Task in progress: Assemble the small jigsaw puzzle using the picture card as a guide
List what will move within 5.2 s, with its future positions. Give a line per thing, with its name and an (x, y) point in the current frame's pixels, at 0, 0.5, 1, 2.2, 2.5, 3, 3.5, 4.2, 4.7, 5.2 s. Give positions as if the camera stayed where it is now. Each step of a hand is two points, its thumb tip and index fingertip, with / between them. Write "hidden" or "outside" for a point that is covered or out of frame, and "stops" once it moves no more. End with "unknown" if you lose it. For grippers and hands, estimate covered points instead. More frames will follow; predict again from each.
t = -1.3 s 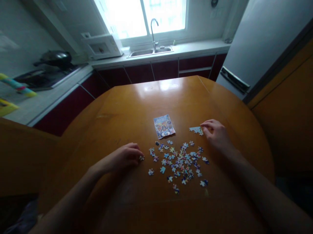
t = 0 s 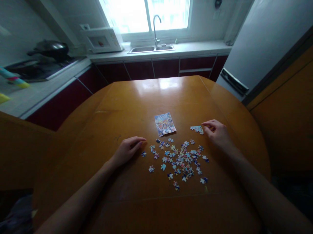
light blue jigsaw piece: (194, 153) (194, 153) (194, 153) (194, 153) (194, 153) (195, 151) (193, 135) (189, 127) stops
left hand: (143, 143)/(146, 141) (143, 143)/(146, 142) (142, 143)/(145, 142) (142, 144)/(145, 143) (142, 144)/(145, 143) (141, 143)/(144, 142) (190, 142)/(191, 138) (188, 128)/(188, 130) stops
right hand: (205, 127)/(202, 126) (207, 126)/(204, 125) (208, 126)/(204, 125) (196, 148)/(195, 151) (200, 148)/(197, 152) (197, 150)/(196, 154) (195, 134)/(194, 137) (201, 120)/(199, 121) (198, 129)/(195, 129) (197, 130)/(195, 131)

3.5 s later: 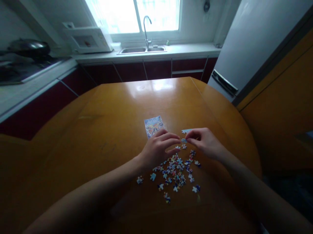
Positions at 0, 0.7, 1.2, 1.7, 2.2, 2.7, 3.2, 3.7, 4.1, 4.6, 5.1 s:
light blue jigsaw piece: (184, 140) (180, 131) (181, 131) (180, 132) (181, 132) (181, 132) (181, 132) (181, 132) (179, 132) stops
left hand: (180, 149)/(181, 144) (179, 132)/(180, 134) (178, 133)/(180, 134) (178, 134)/(179, 135) (178, 135)/(181, 135) (174, 132)/(181, 134) (175, 134)/(181, 134) (175, 134)/(182, 134) (174, 129)/(182, 130) (169, 132)/(172, 131) (158, 141)/(159, 145)
right hand: (186, 140)/(185, 142) (192, 123)/(191, 125) (190, 133)/(187, 133) (189, 134)/(187, 135) (190, 133)/(187, 133) (193, 132)/(191, 132) (191, 134)/(191, 134) (192, 132)/(190, 129) (194, 129)/(190, 128) stops

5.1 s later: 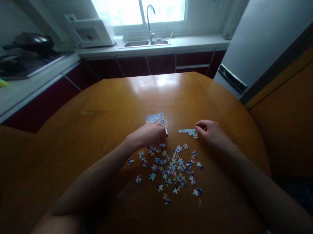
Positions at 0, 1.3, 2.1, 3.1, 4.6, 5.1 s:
pale blue patterned jigsaw piece: (162, 144) (186, 132) (185, 132) (187, 132) (189, 130) (187, 133)
left hand: (159, 140)/(160, 143) (183, 133)/(184, 134) (186, 133)/(189, 134) (187, 134)/(188, 138) (192, 133)/(193, 129) (186, 134)/(187, 137)

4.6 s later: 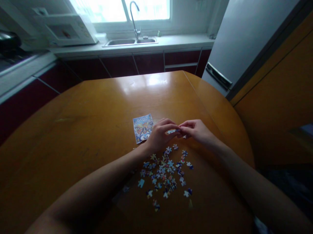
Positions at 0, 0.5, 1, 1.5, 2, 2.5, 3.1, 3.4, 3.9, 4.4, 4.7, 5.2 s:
left hand: (181, 133)/(181, 130) (175, 135)/(176, 137) (175, 135)/(177, 137) (174, 136)/(178, 137) (175, 131)/(177, 132) (171, 133)/(175, 137) (156, 112)/(165, 112) (148, 125)/(155, 126) (150, 143)/(153, 145) (155, 149)/(158, 151) stops
right hand: (178, 129)/(177, 129) (184, 123)/(184, 127) (185, 129)/(181, 129) (184, 131)/(180, 132) (184, 131)/(180, 132) (185, 131)/(178, 134) (182, 132)/(174, 135) (181, 132)/(174, 135) (179, 132)/(175, 133) (172, 150)/(170, 151) (172, 150)/(170, 152) (175, 143)/(172, 145)

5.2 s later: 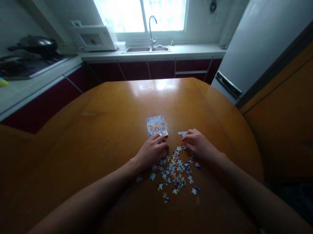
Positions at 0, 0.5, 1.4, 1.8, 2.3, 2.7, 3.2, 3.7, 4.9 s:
blue and white jigsaw piece: (179, 149) (179, 149) (179, 148) (182, 140) (181, 135) stops
right hand: (185, 143)/(182, 144) (182, 149)/(178, 149) (179, 148)/(181, 148) (182, 140)/(181, 140) (181, 135)/(181, 136) (182, 135)/(181, 135) (182, 137)/(181, 138) (186, 135)/(181, 138) (200, 124)/(199, 125)

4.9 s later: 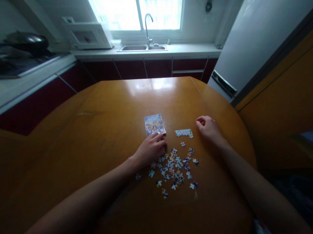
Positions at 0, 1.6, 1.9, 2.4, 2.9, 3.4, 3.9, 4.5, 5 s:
turquoise jigsaw edge piece: (152, 173) (152, 173) (153, 173) (165, 149) (174, 132) (174, 133) stops

